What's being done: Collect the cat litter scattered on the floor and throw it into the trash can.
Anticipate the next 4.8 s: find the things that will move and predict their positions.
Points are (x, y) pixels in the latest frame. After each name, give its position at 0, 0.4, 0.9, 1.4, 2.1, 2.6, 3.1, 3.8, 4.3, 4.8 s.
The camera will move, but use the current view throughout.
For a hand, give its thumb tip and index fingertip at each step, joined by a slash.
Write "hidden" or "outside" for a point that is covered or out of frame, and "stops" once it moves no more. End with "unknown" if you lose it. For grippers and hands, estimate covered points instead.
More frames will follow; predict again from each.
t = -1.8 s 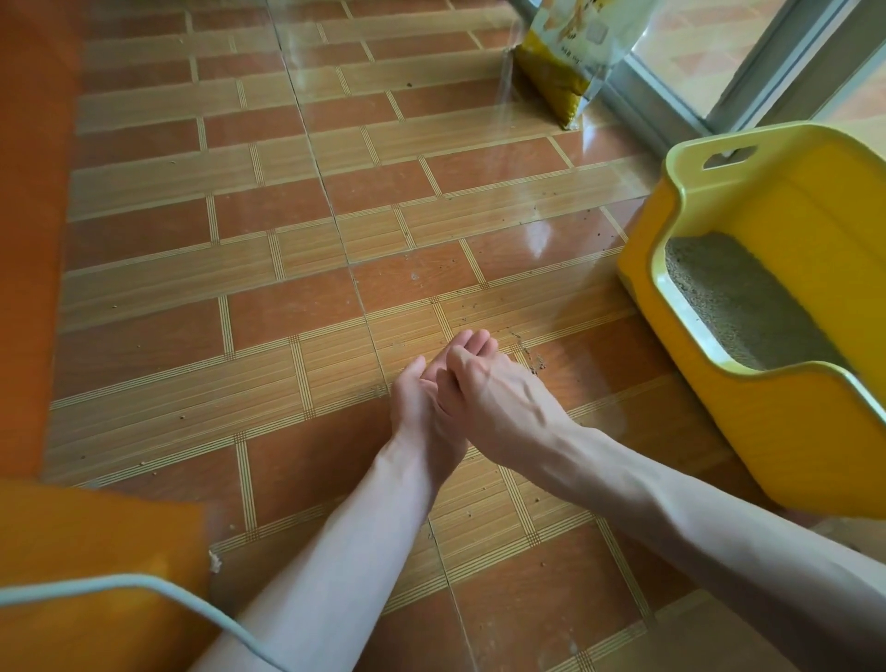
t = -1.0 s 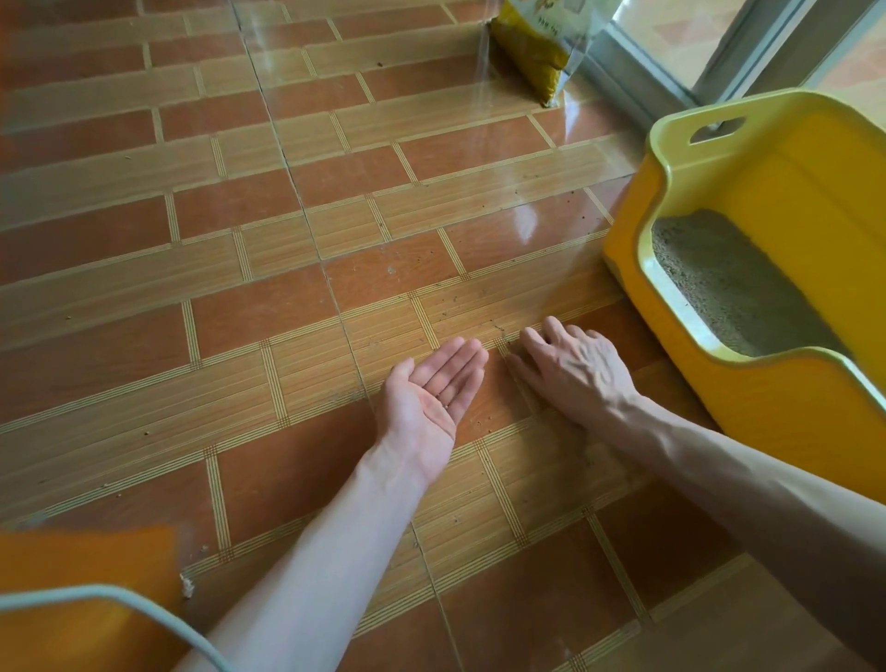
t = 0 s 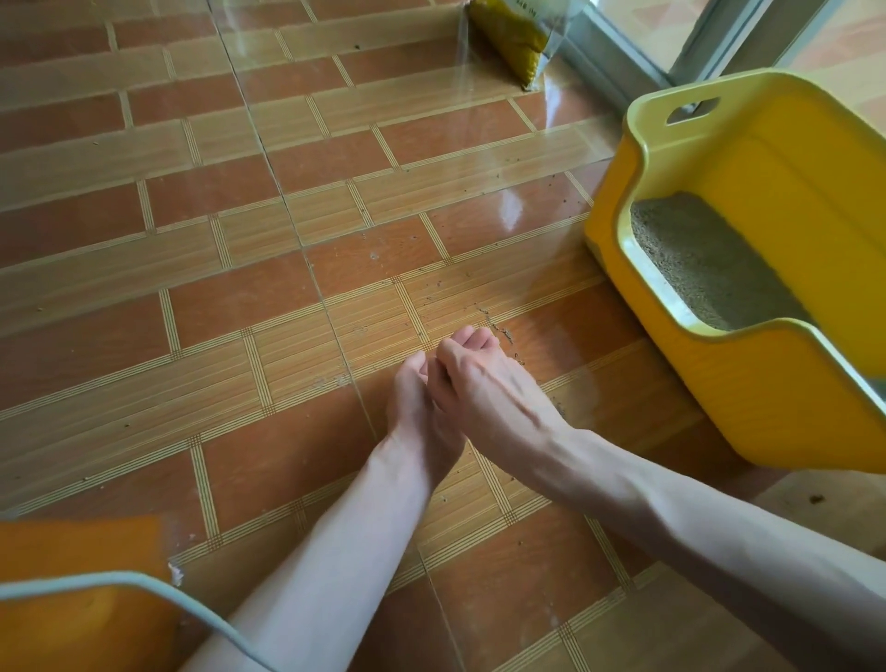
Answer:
left hand: (431, 356)/(474, 337) (436, 359)/(483, 343) (434, 368)/(487, 355) (422, 358)/(475, 342) (420, 367)/(476, 352) (419, 369)/(475, 353) (422, 371)/(477, 354) (411, 374)/(466, 359) unknown
right hand: (434, 364)/(447, 375) (446, 373)/(470, 390) (552, 351)/(574, 362) (511, 323)/(508, 321) (564, 445)/(590, 435) (543, 411)/(578, 401) (527, 392)/(557, 392) (518, 376)/(542, 405) unknown

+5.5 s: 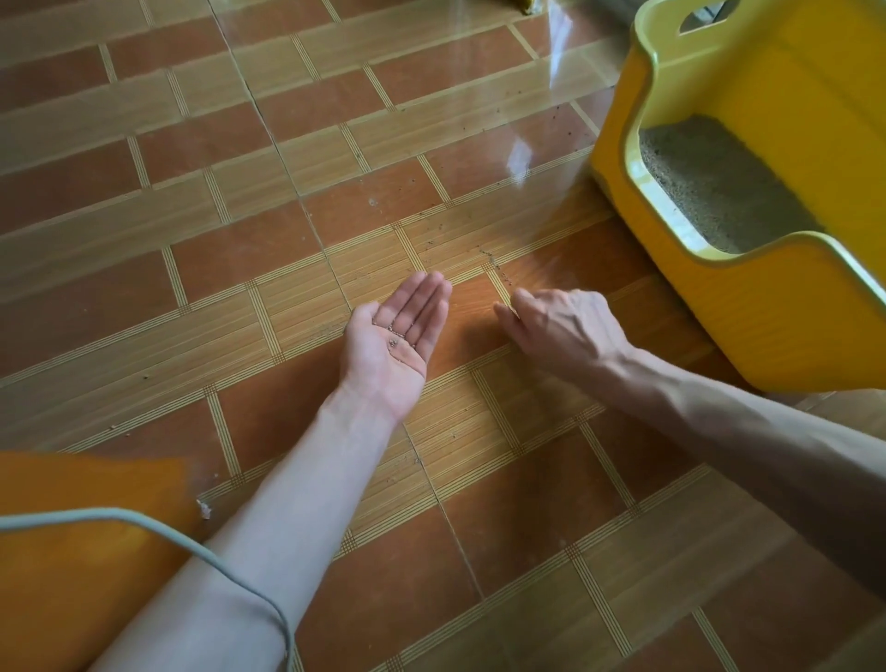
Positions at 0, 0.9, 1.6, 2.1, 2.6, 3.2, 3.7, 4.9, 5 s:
gray cat litter granules: (395, 341) (402, 344) (414, 352) (413, 353) (412, 354) (409, 347) stops
left hand: (388, 306)/(432, 280) (394, 309)/(441, 285) (403, 319)/(453, 298) (427, 333)/(445, 323) (407, 318)/(448, 295) stops
right hand: (498, 300)/(529, 314) (495, 365)/(551, 344) (524, 330)/(519, 335) (415, 316)/(430, 327) (478, 255)/(502, 280) (500, 292)/(509, 285) (532, 281)/(557, 282) (528, 273)/(554, 293) (494, 293)/(520, 290)

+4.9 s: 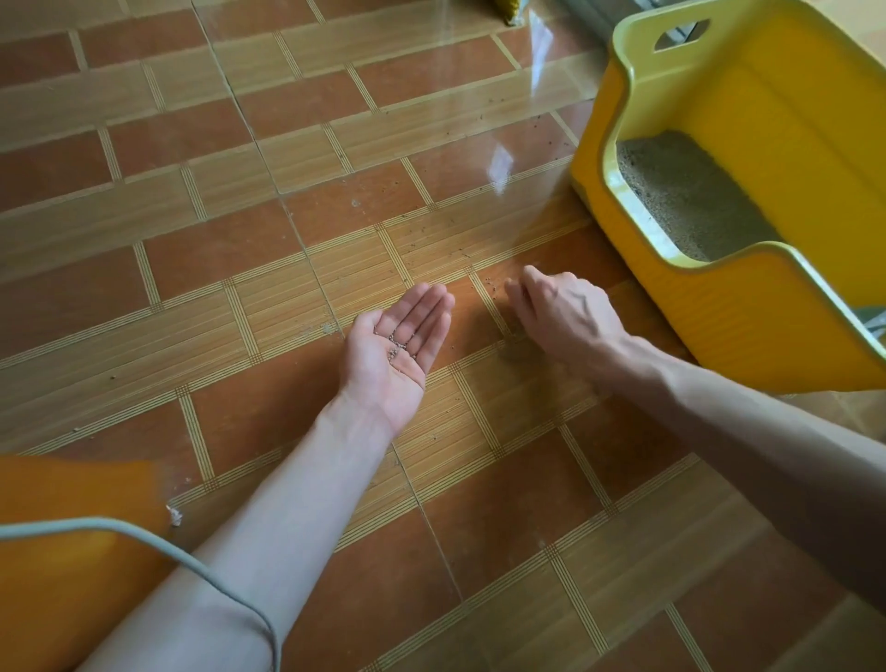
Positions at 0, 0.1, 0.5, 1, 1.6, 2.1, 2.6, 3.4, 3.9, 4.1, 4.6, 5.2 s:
gray cat litter granules: (395, 349) (389, 350) (381, 349) (388, 353) (388, 355) (386, 354) (390, 356) (384, 358) (378, 344) (368, 308) hidden hidden
left hand: (391, 315)/(436, 291) (388, 315)/(432, 290) (378, 316)/(421, 291) (385, 317)/(429, 293) (379, 317)/(428, 296) (379, 318)/(428, 296) (380, 320)/(432, 300) (374, 320)/(424, 298) (368, 306)/(416, 277) (351, 258)/(415, 214) unknown
right hand: (510, 277)/(534, 296) (476, 296)/(501, 293) (496, 322)/(509, 327) (473, 365)/(503, 335) (521, 343)/(512, 338) (528, 326)/(548, 344) (490, 357)/(528, 337) (523, 343)/(531, 355) (525, 272)/(536, 312) (571, 219)/(590, 276) unknown

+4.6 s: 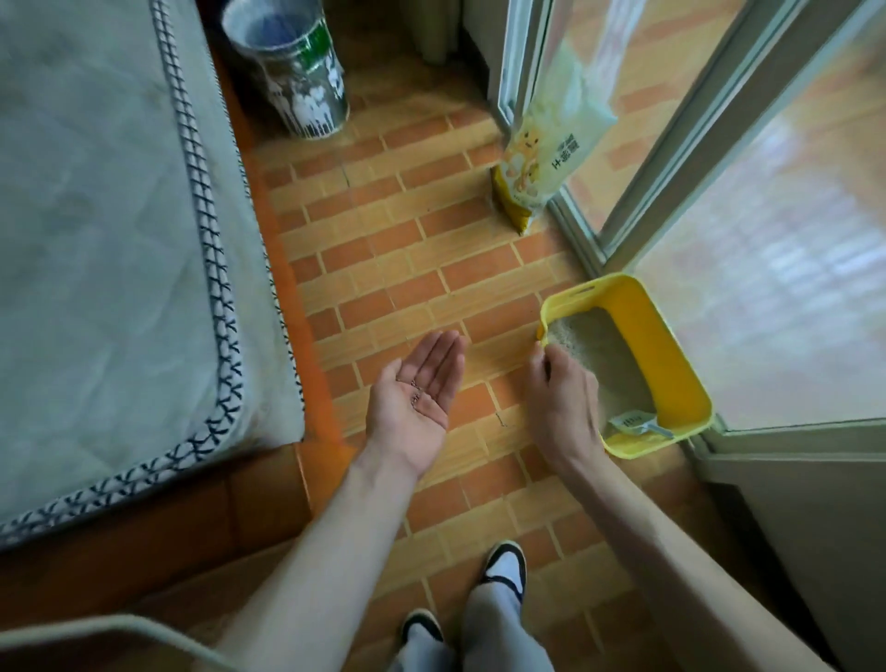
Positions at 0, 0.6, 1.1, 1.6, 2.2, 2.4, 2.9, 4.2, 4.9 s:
gray cat litter granules: (417, 398) (145, 409) outside outside outside outside outside outside outside
left hand: (408, 358)/(447, 340) (79, 289)/(216, 182) outside outside outside outside outside outside outside
right hand: (540, 347)/(540, 383) (625, 78)/(648, 229) unknown

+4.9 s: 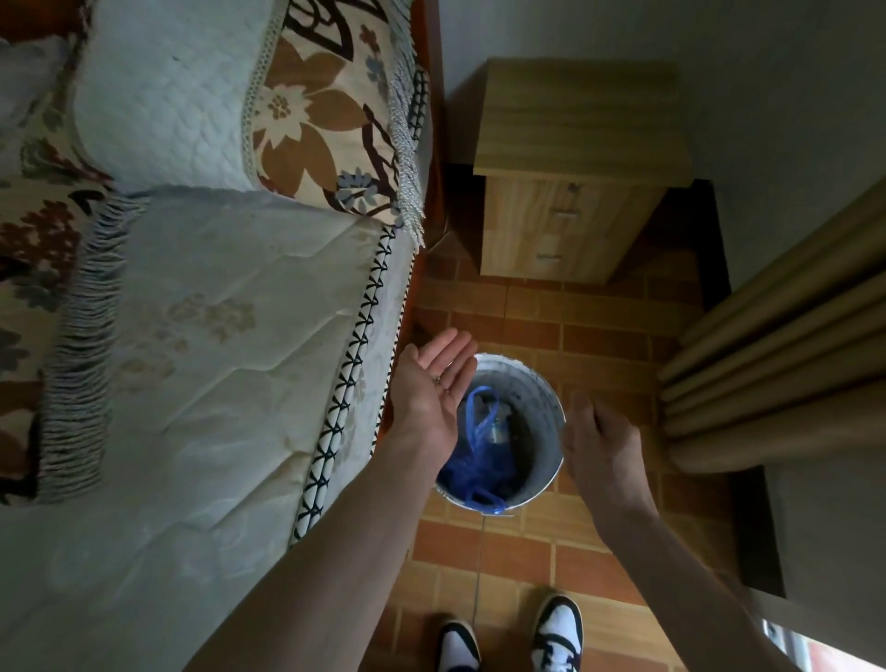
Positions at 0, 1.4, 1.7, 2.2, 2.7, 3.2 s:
left hand: (412, 351)/(459, 339) (448, 347)/(469, 345) (457, 346)/(468, 350) (476, 377)/(474, 349) (476, 377)/(473, 350) (482, 372)/(473, 351)
right hand: (575, 401)/(576, 445) (555, 352)/(559, 388) (552, 347)/(554, 383) (541, 340)/(551, 365) (543, 354)/(555, 373) (545, 371)/(545, 362)

